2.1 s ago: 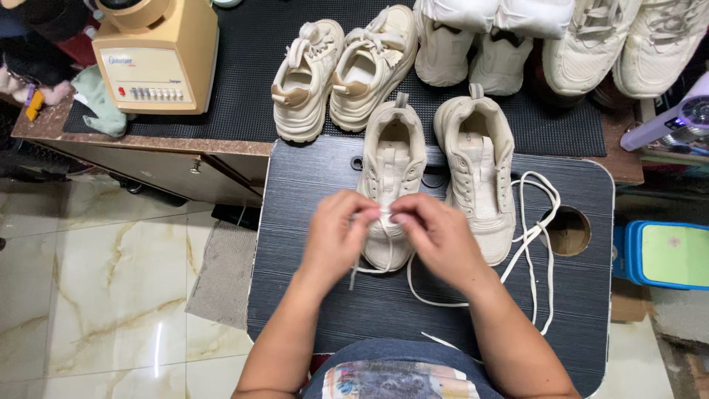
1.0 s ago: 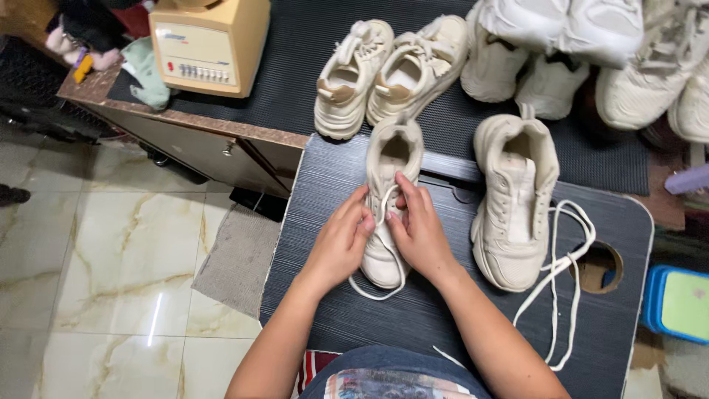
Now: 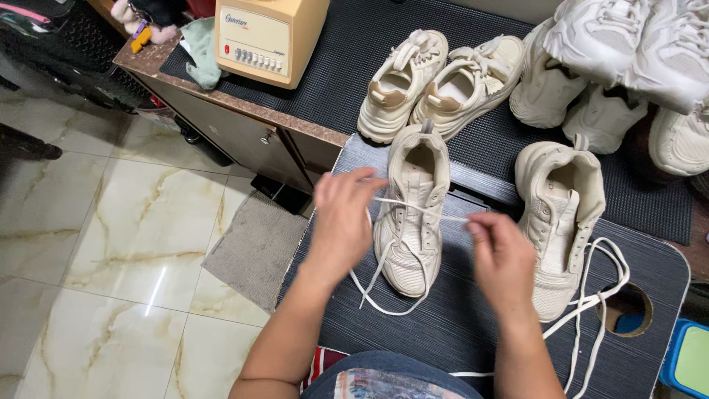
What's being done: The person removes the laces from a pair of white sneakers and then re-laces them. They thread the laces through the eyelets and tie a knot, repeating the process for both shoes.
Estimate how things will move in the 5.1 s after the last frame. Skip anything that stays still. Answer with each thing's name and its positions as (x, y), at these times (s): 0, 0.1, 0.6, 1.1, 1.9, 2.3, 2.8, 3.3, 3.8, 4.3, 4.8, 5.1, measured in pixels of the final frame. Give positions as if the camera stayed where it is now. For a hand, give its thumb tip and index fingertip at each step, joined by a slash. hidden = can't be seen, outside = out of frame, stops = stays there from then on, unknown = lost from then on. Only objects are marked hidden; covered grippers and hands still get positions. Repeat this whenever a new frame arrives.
off-white sneaker: (413, 208) (413, 208) (413, 208) (413, 208) (413, 208) (413, 208) (427, 205) (427, 203) (429, 202) (428, 202) stops
white shoelace: (408, 207) (425, 228) (417, 206) (421, 223) (430, 229) (431, 235) (431, 245) (434, 243) (434, 248) (432, 248) (442, 242) (417, 241)
left hand: (368, 204)/(385, 185) (404, 223)/(419, 198) (360, 188)/(363, 182) (399, 215)/(399, 215) (405, 229)/(406, 223) (423, 236)/(426, 230) (429, 241)/(429, 235) (433, 241)/(432, 238) (428, 239)/(427, 237) (433, 243)/(431, 238) (424, 237)/(426, 233) (385, 236)/(382, 206)
right hand: (472, 223)/(473, 217) (449, 232)/(451, 224) (484, 222)/(486, 218) (458, 238)/(456, 229) (470, 237)/(465, 228) (436, 241)/(450, 231) (439, 243)/(447, 240) (441, 243)/(443, 238) (442, 247)/(443, 237) (441, 252)/(444, 242) (598, 250)/(591, 254) (456, 258)/(466, 245)

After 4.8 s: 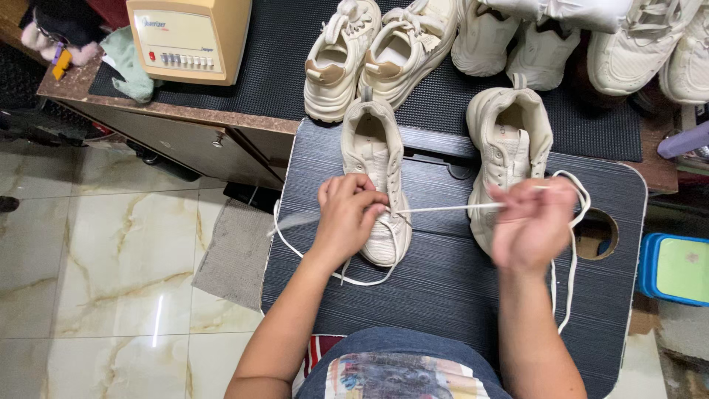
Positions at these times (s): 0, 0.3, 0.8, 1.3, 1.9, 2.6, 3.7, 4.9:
white shoelace: (399, 212) (376, 216) (366, 224) (373, 244) (401, 230) (409, 221) (435, 205) (430, 207)
left hand: (382, 210)/(383, 206) (344, 218)/(335, 189) (350, 242)/(363, 228) (350, 223)/(349, 203) (383, 234)/(410, 204) (415, 238)/(420, 226) (422, 224)/(426, 231) (424, 214)/(426, 223)
right hand: (541, 185)/(536, 191) (416, 224)/(423, 209) (370, 252)/(371, 226) (396, 247)/(400, 242) (425, 235)/(421, 218) (420, 233)/(412, 229) (525, 155)/(515, 153) (456, 204)/(461, 202)

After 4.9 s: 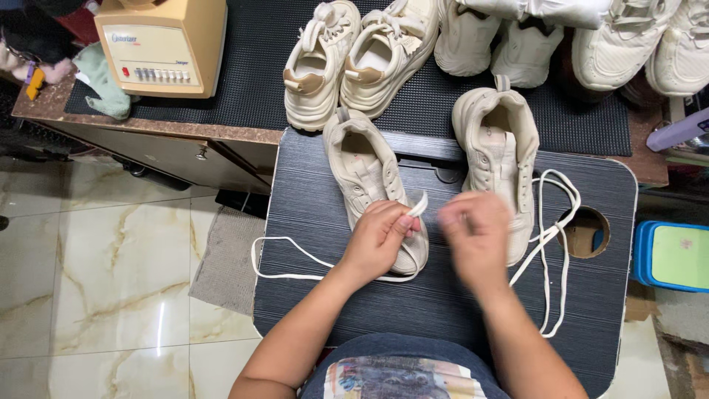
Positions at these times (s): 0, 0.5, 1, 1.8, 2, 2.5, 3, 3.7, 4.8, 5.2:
white shoelace: (417, 209) (425, 213) (421, 208) (432, 192) (423, 195) (431, 208) (417, 180) (418, 205) (378, 219) (378, 220)
left hand: (411, 217)/(414, 225) (412, 229)/(413, 226) (408, 218)/(410, 221) (408, 214)/(411, 220) (407, 214)/(409, 216) (411, 221)/(413, 222) (405, 209)/(411, 200) (352, 207)/(339, 176) (379, 222)/(365, 229) (379, 239)/(370, 224)
right hand: (443, 205)/(448, 203) (441, 203)/(428, 202) (438, 200)/(423, 171) (478, 179)/(468, 146) (409, 210)/(392, 196) (486, 186)/(466, 203) (407, 194)/(399, 208) (424, 203)/(441, 178) (392, 228)/(391, 218) (395, 226)/(392, 216)

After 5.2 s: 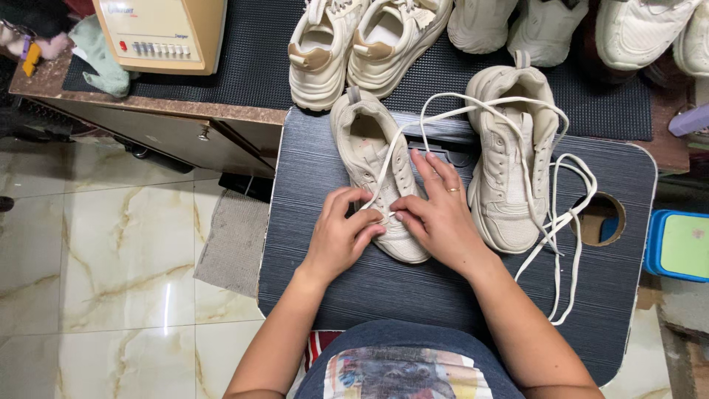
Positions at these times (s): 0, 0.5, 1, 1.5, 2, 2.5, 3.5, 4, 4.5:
off-white sneaker: (379, 175) (379, 174) (387, 176) (374, 158) (388, 179) (397, 176) (388, 182) stops
white shoelace: (383, 211) (378, 194) (407, 182) (405, 158) (382, 158) (392, 187) (398, 207) (416, 210) (416, 202)
left hand: (384, 231)/(375, 215) (375, 209)/(373, 208) (392, 182)/(372, 158) (410, 174)/(410, 168) (357, 104)/(377, 79) (385, 127)/(385, 88) (385, 204)/(411, 194) (368, 147)/(393, 157) (393, 162)/(414, 170)
right hand: (400, 217)/(398, 207) (408, 217)/(408, 189) (419, 196)/(416, 180) (410, 207)/(408, 177) (391, 220)/(385, 202) (391, 223)/(391, 189) (401, 224)/(398, 243) (446, 244)/(450, 256) (431, 219)/(437, 195)

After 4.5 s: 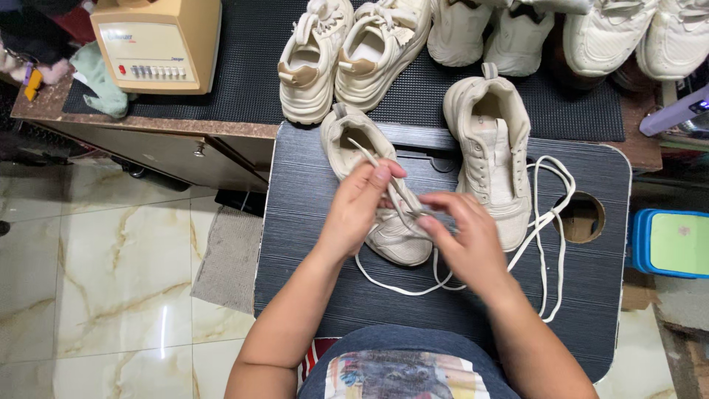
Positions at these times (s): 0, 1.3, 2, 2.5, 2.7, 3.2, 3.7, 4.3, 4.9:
white shoelace: (405, 206) (408, 200) (412, 212) (405, 202) (407, 204) (414, 194) (429, 195) (423, 186) (377, 160)
left hand: (382, 170)/(403, 177) (412, 204)/(409, 196) (393, 223)/(400, 242) (401, 208)/(402, 221) (401, 215)/(406, 230) (400, 203)/(404, 218) (402, 218)/(408, 233) (404, 202)/(412, 219) (367, 164)/(381, 180)
right hand: (421, 222)/(425, 199) (413, 182)/(413, 176) (483, 128)/(483, 129) (413, 199)/(392, 194) (432, 173)/(414, 175) (418, 199)/(394, 185) (480, 141)/(465, 145) (445, 163)/(428, 170) (383, 234)/(417, 176)

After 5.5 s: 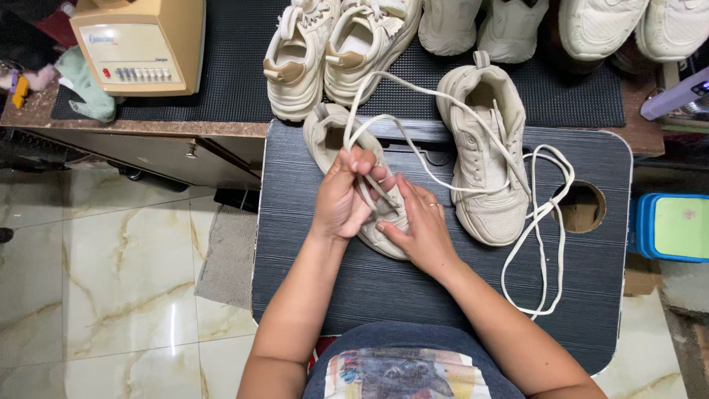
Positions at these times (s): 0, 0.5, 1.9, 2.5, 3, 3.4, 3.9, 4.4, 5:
off-white sneaker: (369, 186) (369, 189) (357, 184) (352, 182) stops
white shoelace: (357, 150) (361, 150) (383, 208) (364, 214) (362, 218) (363, 214) (425, 225) (361, 216) (374, 199)
left hand: (345, 148)/(356, 165) (345, 156)/(361, 176) (316, 204)/(318, 182) (354, 222)/(354, 212) (354, 218)/(350, 222) (351, 216)/(340, 218) (421, 270)/(421, 269) (316, 181)/(338, 163) (382, 225)/(361, 173)
right hand: (379, 228)/(401, 177) (403, 202)/(404, 201) (488, 176)/(496, 155) (376, 220)/(371, 210) (368, 217)/(371, 209) (383, 210)/(381, 202) (426, 187)/(419, 170) (390, 251)/(379, 251) (383, 199)/(369, 193)

